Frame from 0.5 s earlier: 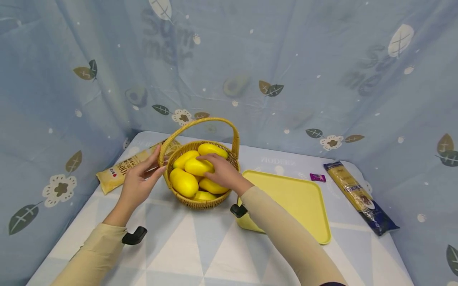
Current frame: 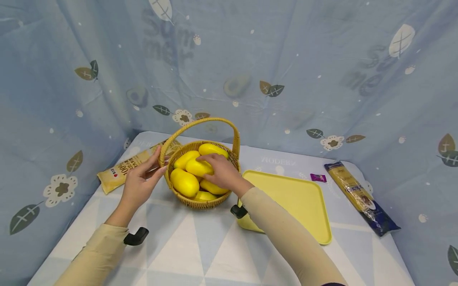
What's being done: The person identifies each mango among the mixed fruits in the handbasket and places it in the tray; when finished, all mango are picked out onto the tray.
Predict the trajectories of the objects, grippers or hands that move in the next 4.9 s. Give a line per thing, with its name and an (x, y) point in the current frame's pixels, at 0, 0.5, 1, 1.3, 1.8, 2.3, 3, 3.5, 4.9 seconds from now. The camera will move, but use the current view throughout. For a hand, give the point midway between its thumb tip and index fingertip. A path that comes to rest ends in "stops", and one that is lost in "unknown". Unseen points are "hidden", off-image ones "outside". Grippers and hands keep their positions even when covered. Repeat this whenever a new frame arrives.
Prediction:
yellow mango: (200, 167) (206, 168) (227, 170) (245, 173) (259, 178) (257, 180) (257, 180) (259, 180) (261, 180)
right hand: (198, 168) (204, 169) (225, 172) (243, 174) (257, 178) (255, 180) (255, 181) (257, 180) (227, 177)

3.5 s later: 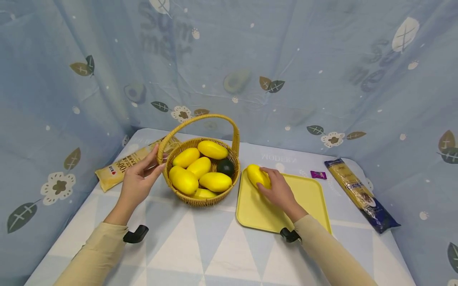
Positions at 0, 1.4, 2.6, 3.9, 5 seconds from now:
yellow mango: (215, 181) (215, 181) (213, 181) (222, 177) (282, 176)
right hand: (257, 177) (227, 175) (209, 181) (220, 179) (281, 178)

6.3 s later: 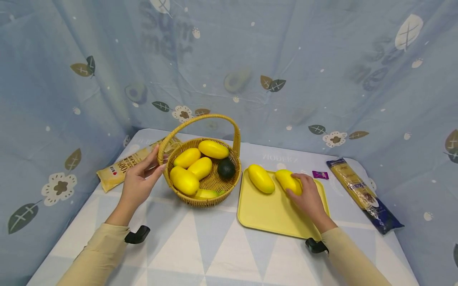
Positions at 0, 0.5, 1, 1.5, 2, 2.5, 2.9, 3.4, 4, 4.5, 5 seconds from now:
yellow mango: (185, 180) (185, 180) (185, 180) (185, 180) (185, 180) (185, 180) (184, 180) (184, 180) (189, 179) (208, 180) (242, 181)
right hand: (289, 184) (289, 183) (283, 181) (265, 179) (231, 181) (201, 178) (182, 180) (179, 180) (185, 180) (205, 179) (241, 183)

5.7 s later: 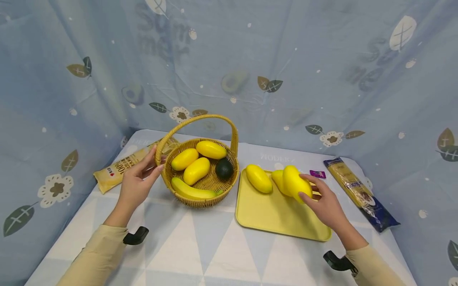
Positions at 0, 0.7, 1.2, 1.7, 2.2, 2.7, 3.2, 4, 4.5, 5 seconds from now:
yellow mango: (297, 184) (316, 189) stops
right hand: (298, 185) (314, 187) (315, 189) (315, 188) (308, 181) (280, 174) (242, 165) (205, 150) (204, 148) (203, 156)

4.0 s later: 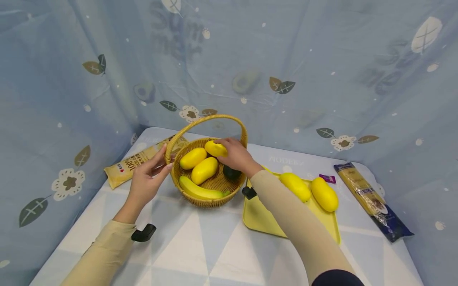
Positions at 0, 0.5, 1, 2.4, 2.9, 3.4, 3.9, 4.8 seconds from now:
yellow mango: (217, 149) (216, 149) (216, 156) (224, 160) (252, 172) (263, 202) (264, 210) (267, 210)
right hand: (214, 150) (213, 148) (212, 156) (221, 156) (249, 169) (260, 199) (261, 207) (264, 208)

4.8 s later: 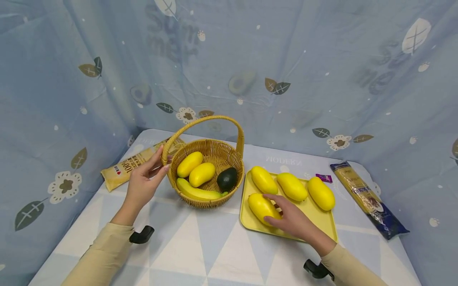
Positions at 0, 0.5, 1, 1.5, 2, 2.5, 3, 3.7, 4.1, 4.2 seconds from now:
right hand: (261, 207) (261, 209) (263, 202) (246, 184) (212, 170) (200, 165) (192, 168) (193, 170) (195, 169) (197, 169)

